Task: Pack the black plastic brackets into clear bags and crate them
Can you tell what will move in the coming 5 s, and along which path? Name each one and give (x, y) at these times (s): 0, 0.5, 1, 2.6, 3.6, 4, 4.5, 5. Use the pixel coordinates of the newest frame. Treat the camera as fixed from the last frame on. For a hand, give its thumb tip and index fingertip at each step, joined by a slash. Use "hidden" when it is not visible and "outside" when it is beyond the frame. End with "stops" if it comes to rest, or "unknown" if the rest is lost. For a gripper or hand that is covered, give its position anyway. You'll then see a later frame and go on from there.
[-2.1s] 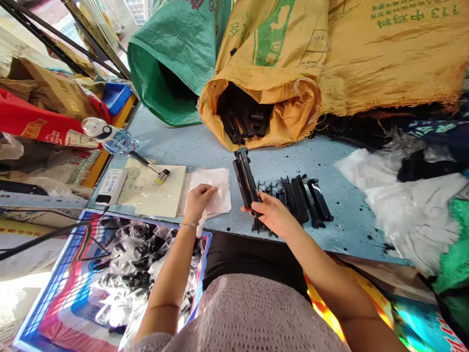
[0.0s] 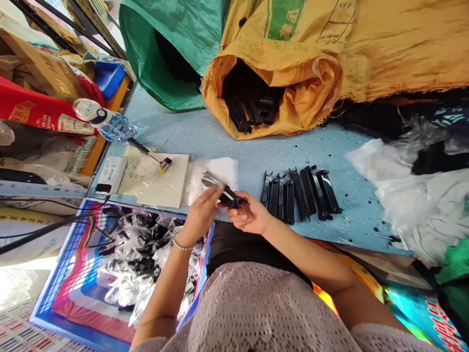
bunch of black plastic brackets: (223, 194) (181, 241) hidden hidden hidden hidden hidden hidden
bunch of black plastic brackets: (270, 194) (270, 194) (256, 196) (225, 211) hidden hidden hidden hidden
bunch of black plastic brackets: (286, 198) (286, 198) (286, 198) (286, 198) (285, 203) (266, 201) (234, 174) (232, 198)
clear plastic bag: (213, 186) (195, 238) hidden hidden hidden hidden hidden hidden
clear plastic bag: hidden (214, 184) (214, 184) (214, 195) hidden hidden hidden hidden
left hand: (212, 205)/(223, 189) (181, 251)/(188, 238) (181, 233)/(176, 236) (213, 220)/(222, 199) (185, 237)/(178, 240) (231, 185)/(229, 186) (211, 187)/(213, 186) (210, 191)/(213, 170)
right hand: (234, 193)/(229, 207) (253, 230)/(248, 225) (263, 207)/(266, 204) (235, 211)/(232, 208) (288, 215)/(294, 201) (277, 209)/(272, 199) (235, 184)/(235, 183) (245, 203)/(238, 207)

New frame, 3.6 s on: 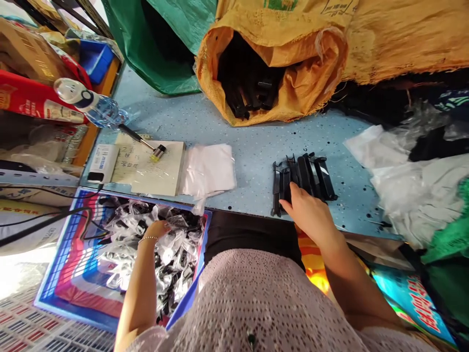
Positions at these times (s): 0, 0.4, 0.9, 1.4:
bunch of black plastic brackets: (281, 188) (262, 186) (229, 157) (227, 182)
left hand: (182, 223)/(175, 226) (227, 171)/(225, 172) (206, 173)/(208, 172) (206, 177)/(208, 156)
right hand: (284, 200)/(290, 187) (273, 194)/(268, 185) (230, 169)/(231, 169) (240, 188)/(233, 193)

